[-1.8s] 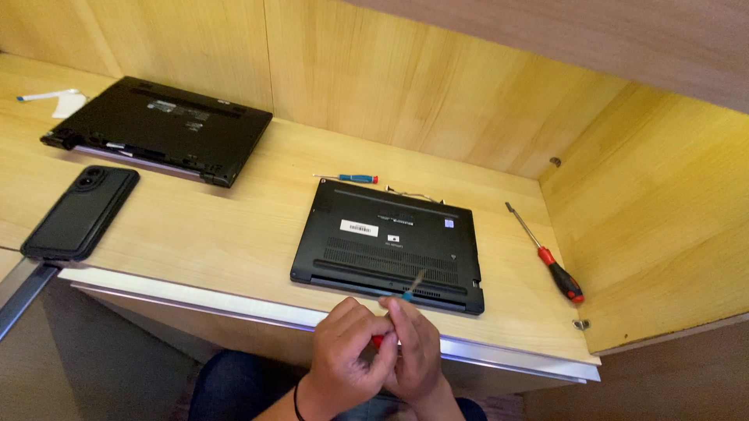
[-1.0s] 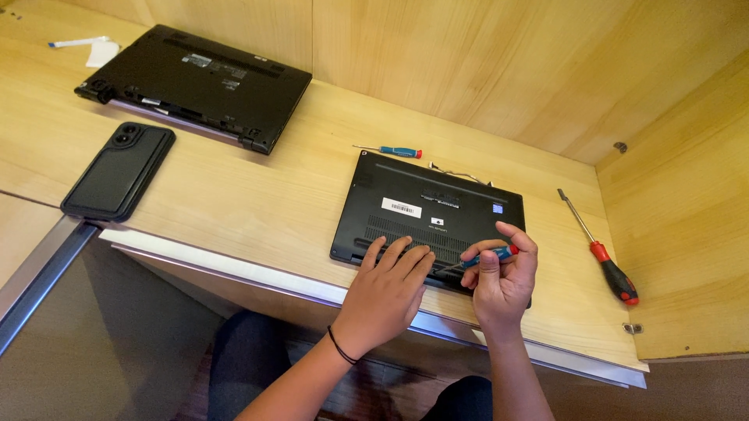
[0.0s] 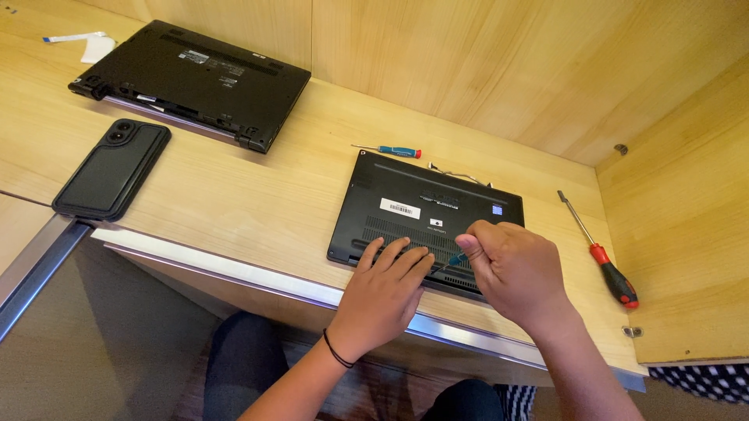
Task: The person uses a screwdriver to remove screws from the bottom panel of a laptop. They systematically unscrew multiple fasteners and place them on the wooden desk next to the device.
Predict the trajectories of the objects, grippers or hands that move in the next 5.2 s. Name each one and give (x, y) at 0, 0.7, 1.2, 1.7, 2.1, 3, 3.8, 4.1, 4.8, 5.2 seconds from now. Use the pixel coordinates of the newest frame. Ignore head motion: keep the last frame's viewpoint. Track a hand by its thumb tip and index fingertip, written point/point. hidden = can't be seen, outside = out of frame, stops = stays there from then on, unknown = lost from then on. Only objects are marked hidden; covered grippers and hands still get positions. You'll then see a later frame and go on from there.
small blue screwdriver with red cap: (460, 257) (451, 256) (447, 262) (447, 265) hidden hidden hidden hidden (466, 256) (461, 259)
left hand: (418, 290)/(431, 262) (421, 270)/(434, 249) (410, 261)/(426, 248) (425, 257)/(440, 241) (445, 263)/(444, 262) (451, 264)/(450, 256) (463, 270)/(454, 257) (458, 267)/(453, 253) (428, 244)/(435, 237) (421, 252)/(429, 248)
right hand: (461, 234)/(470, 246) (451, 230)/(453, 244) (455, 246)/(455, 255) (451, 257)/(452, 256) (445, 254)/(442, 258) (438, 249)/(453, 243) (462, 244)/(463, 249) (460, 258)/(457, 247) (477, 245)/(471, 236) (475, 248)/(465, 240)

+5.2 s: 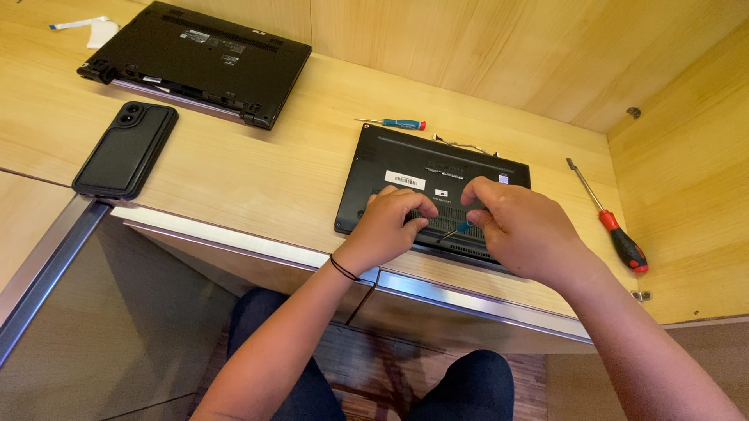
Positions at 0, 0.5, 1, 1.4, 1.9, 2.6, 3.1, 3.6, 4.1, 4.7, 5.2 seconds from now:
small blue screwdriver with red cap: (463, 227) (468, 227) (463, 227) (460, 228) (458, 224) (463, 211) (466, 218) (469, 226) (472, 254) (492, 250) (495, 252)
left hand: (426, 223)/(433, 218) (429, 237)/(435, 227) (427, 233)/(435, 224) (429, 239)/(437, 228) (449, 233)/(456, 230) (459, 231)/(461, 224) (460, 236)/(460, 232) (451, 228)/(455, 218) (430, 233)/(438, 228) (427, 235)/(435, 209) (436, 245)/(442, 238)
right hand: (477, 215)/(467, 208) (479, 216)/(474, 206) (477, 214)/(467, 207) (472, 218)/(466, 208) (464, 222)/(447, 215) (460, 214)/(469, 220) (463, 223)/(454, 217) (484, 213)/(479, 217) (497, 256)/(486, 250) (522, 261)/(510, 251) (524, 261)/(513, 254)

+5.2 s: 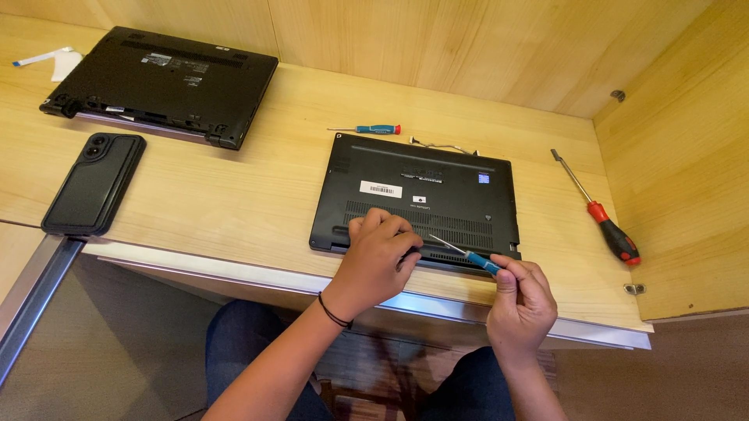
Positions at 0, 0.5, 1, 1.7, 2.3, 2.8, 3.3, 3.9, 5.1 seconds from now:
small blue screwdriver with red cap: (475, 258) (468, 257) (446, 256) (452, 257) (574, 256) (574, 273) (553, 259) (552, 255) (560, 255)
left hand: (416, 255)/(421, 247) (411, 247)/(412, 259) (398, 240)/(401, 238) (404, 237)/(411, 240) (407, 257)/(412, 247) (496, 272)/(505, 268) (514, 267)/(531, 252) (536, 270)/(526, 253) (554, 279)/(547, 256)
right hand: (505, 266)/(494, 259) (498, 266)/(487, 258) (468, 263)/(464, 251) (476, 265)/(470, 253) (603, 265)/(608, 260) (583, 269)/(589, 270) (557, 246)/(570, 253) (534, 270)/(539, 251) (553, 258)/(555, 251)

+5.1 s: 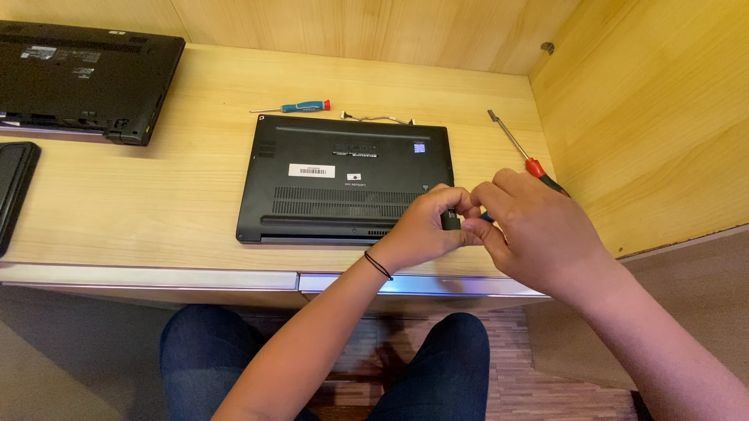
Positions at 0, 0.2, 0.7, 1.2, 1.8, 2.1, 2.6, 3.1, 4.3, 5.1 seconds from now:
small blue screwdriver with red cap: (486, 218) (477, 223) (478, 226) (524, 234) (488, 251) (491, 250) (488, 251) (492, 249) (489, 253) (454, 219)
left hand: (484, 242)/(477, 220) (481, 235)/(479, 230) (474, 232)/(470, 226) (454, 212)/(463, 206) (445, 234)/(449, 234) (443, 235)/(451, 227) (437, 241)/(441, 236) (449, 247)/(457, 239) (457, 243)/(461, 239) (413, 204)/(408, 215)
right hand: (475, 221)/(478, 213) (485, 224)/(474, 228) (502, 229)/(470, 226) (548, 237)/(544, 233) (513, 248)/(499, 249) (520, 246)/(503, 249) (515, 247)/(499, 249) (520, 246)/(504, 248) (515, 246)/(497, 250) (458, 243)/(458, 239)

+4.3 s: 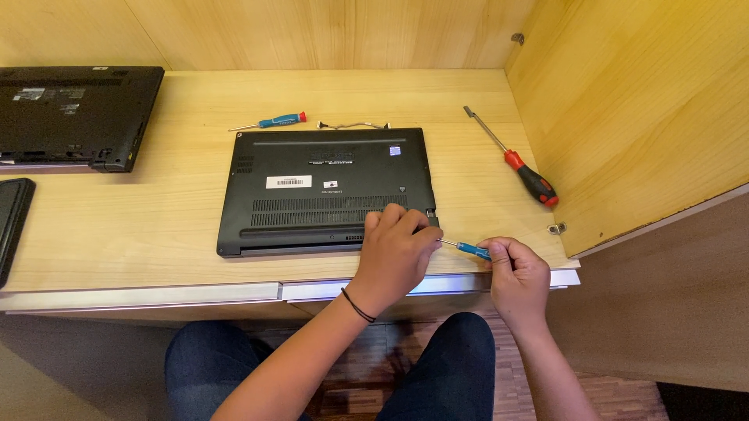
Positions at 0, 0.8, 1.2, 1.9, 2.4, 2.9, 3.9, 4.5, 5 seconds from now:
small blue screwdriver with red cap: (470, 249) (429, 217) (430, 220) (431, 220) (428, 215) (427, 215) (216, 230) (180, 248) (187, 250)
left hand: (435, 241)/(439, 237) (387, 206)/(384, 217) (390, 208)/(386, 218) (390, 211)/(388, 220) (387, 209)/(385, 219) (385, 209)/(383, 219) (210, 269)/(205, 236) stops
right hand: (496, 239)/(479, 245) (439, 241)/(439, 237) (434, 238)/(438, 238) (440, 234)/(438, 234) (440, 229)/(436, 229) (442, 233)/(442, 226) (215, 224)/(216, 205) (172, 242)/(198, 235) (201, 236)/(195, 240)

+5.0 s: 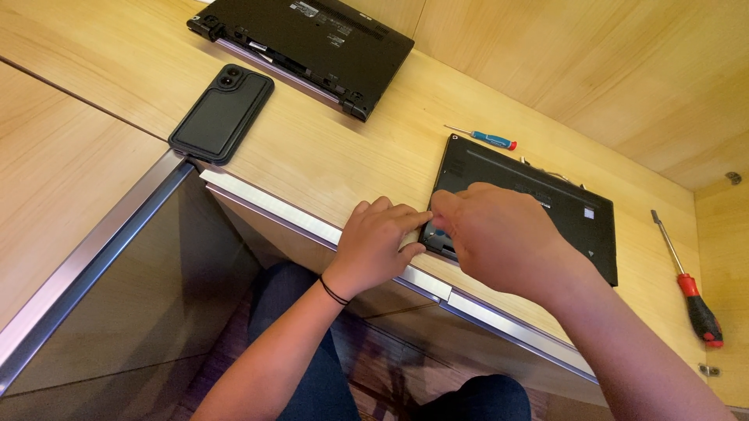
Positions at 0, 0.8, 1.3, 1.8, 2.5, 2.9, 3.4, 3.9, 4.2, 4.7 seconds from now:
left hand: (420, 247)/(429, 217) (440, 232)/(441, 232) (455, 234)/(452, 226) (442, 227)/(448, 231) (443, 236)/(444, 229) (449, 237)/(443, 227) (440, 234)/(445, 236) (439, 237)/(438, 231) (438, 229)/(436, 235) (444, 238)/(438, 225)
right hand: (465, 227)/(447, 224) (443, 222)/(445, 208) (465, 224)/(452, 212) (469, 232)/(442, 219) (454, 228)/(444, 220) (449, 223)/(450, 215) (469, 242)/(435, 216) (439, 211)/(449, 223) (436, 213)/(447, 218) (428, 212)/(436, 214)

